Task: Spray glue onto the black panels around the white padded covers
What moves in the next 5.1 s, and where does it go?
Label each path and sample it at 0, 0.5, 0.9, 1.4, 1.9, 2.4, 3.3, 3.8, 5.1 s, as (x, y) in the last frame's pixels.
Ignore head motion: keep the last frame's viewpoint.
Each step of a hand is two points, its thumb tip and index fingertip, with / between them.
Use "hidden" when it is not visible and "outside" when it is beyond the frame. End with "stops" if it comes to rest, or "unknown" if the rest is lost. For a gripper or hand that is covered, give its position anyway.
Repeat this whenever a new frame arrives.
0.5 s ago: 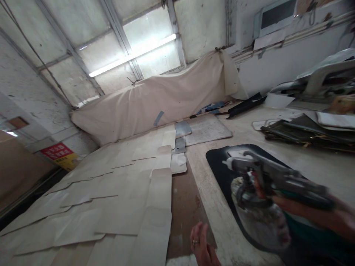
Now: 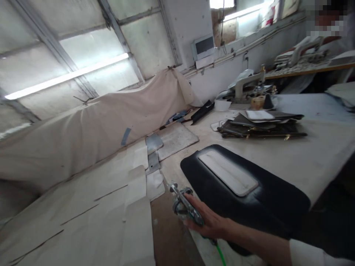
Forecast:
white padded cover: (228, 171) (228, 171) (228, 171) (228, 171) (228, 171) (228, 171) (228, 171) (226, 162) hidden
black panel: (233, 207) (233, 207) (233, 207) (215, 190) (208, 185) (213, 190) (208, 182) (208, 188) (194, 168)
left hand: (214, 217)/(206, 211) (283, 244)/(260, 225) (274, 221)/(278, 218) (229, 175)/(221, 174) (216, 172)/(209, 171) (226, 180)/(219, 179) (223, 175)/(215, 173) (220, 185)/(211, 181) (193, 146)/(190, 142)
right hand: (189, 229)/(182, 198) (259, 216)/(239, 182) (311, 214)/(290, 205) (274, 190)/(263, 180) (254, 183)/(249, 181) (294, 170)/(282, 168) (240, 184)/(241, 184) (236, 165)/(236, 165) unknown

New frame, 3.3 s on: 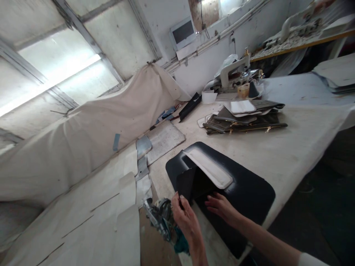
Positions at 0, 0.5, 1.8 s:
black panel: (191, 185) (193, 189) (178, 172)
left hand: (181, 198)/(178, 192) (179, 207)/(176, 199) (156, 166)/(155, 159)
right hand: (207, 197)/(210, 194) (206, 175)/(208, 173) unknown

